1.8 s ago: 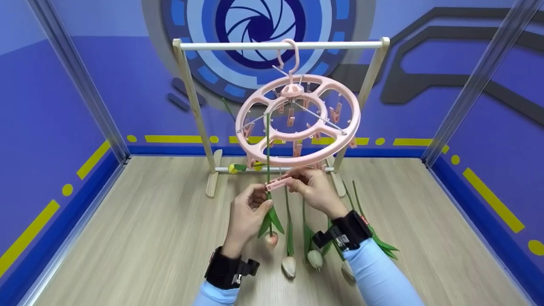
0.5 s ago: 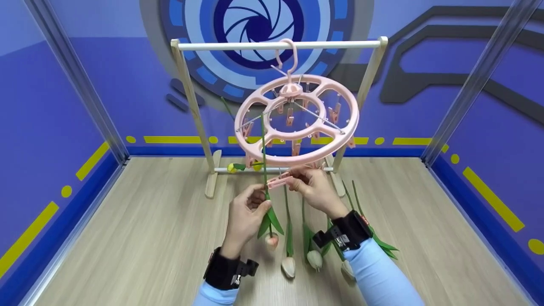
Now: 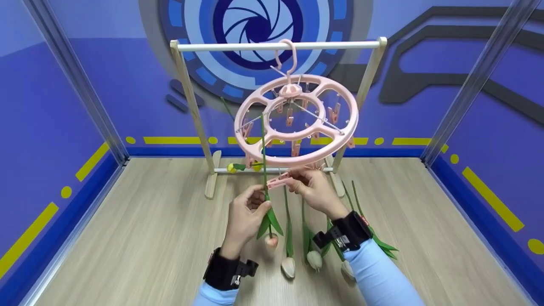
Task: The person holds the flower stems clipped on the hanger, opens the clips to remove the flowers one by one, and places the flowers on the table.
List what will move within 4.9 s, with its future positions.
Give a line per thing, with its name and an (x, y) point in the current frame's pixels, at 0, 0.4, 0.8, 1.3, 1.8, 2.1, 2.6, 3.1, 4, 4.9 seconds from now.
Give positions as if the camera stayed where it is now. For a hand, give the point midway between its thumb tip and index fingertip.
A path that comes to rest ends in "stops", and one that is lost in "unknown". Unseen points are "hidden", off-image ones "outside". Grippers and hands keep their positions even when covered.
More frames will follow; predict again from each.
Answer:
pink tulip: (269, 209) (269, 210) (268, 211) (267, 210) (261, 208) (258, 206) (250, 205) (244, 204) (239, 205) (241, 209)
left hand: (273, 198) (272, 198) (272, 197) (271, 198) (266, 196) (262, 194) (254, 192) (247, 192) (240, 194) (242, 198)
right hand: (287, 182) (287, 181) (287, 178) (286, 179) (287, 178) (287, 178) (289, 180) (292, 185) (307, 198) (311, 207)

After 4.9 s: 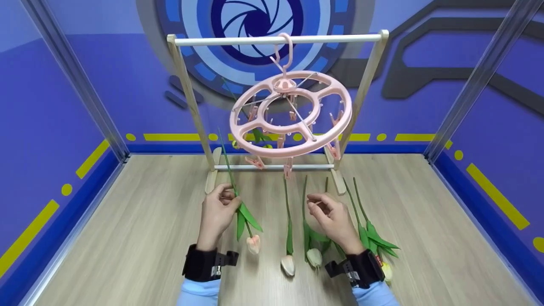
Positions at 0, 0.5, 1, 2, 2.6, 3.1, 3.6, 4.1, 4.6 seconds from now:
pink tulip: (241, 206) (242, 209) (244, 212) (254, 224) (259, 228) stops
left hand: (241, 195) (243, 198) (245, 203) (256, 212) (263, 217) (268, 222) stops
right hand: (311, 204) (309, 206) (307, 206) (304, 209) (300, 213) (296, 217) (293, 219) (289, 223) (284, 229)

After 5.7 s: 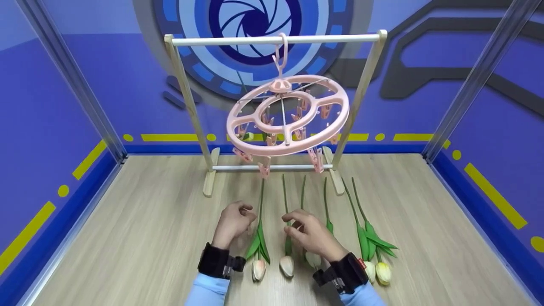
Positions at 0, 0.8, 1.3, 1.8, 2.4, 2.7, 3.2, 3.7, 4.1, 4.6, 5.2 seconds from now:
pink round clip hanger: (286, 113) (286, 113) (286, 113) (286, 113) (290, 114) (293, 113) (289, 115) (296, 114) stops
yellow tulip: hidden hidden hidden hidden hidden hidden (230, 175) (230, 175) (230, 175) (254, 175) (251, 190)
left hand: (257, 215) (247, 185) (240, 164) (246, 153) (256, 161) (268, 169) (283, 177) (279, 180) (256, 171) (265, 172) (273, 181)
right hand: (286, 227) (294, 205) (294, 192) (301, 175) (296, 173) (294, 176) (291, 179) (296, 180) (308, 180) (315, 178) (300, 186)

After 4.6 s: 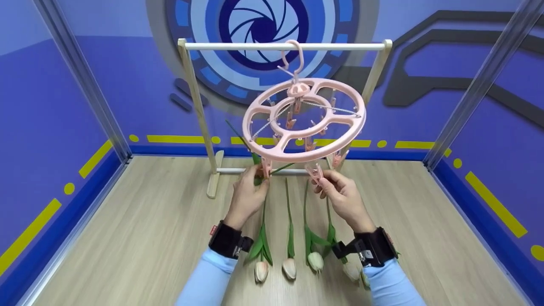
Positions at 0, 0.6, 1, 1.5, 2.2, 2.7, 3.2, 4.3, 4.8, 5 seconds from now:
pink round clip hanger: (303, 118) (300, 120) (296, 120) stops
yellow tulip: (273, 172) (276, 183) (284, 193) (284, 195) (282, 196) (283, 198) (287, 198) (289, 198) stops
left hand: (271, 175) (279, 183) (286, 190) (288, 196) (285, 200) (286, 199) (289, 195) (297, 176) stops
right hand: (319, 181) (305, 189) (288, 202) (289, 202) stops

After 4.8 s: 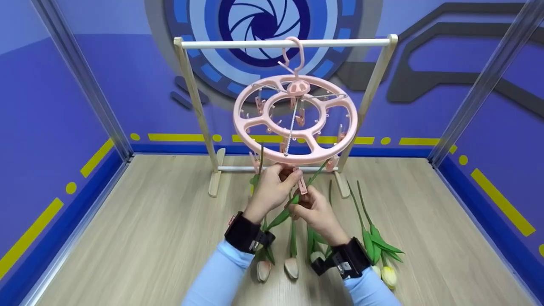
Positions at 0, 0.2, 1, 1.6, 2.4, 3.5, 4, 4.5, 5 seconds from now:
right hand: (295, 204) (295, 203) (295, 207) (295, 209) (295, 212) stops

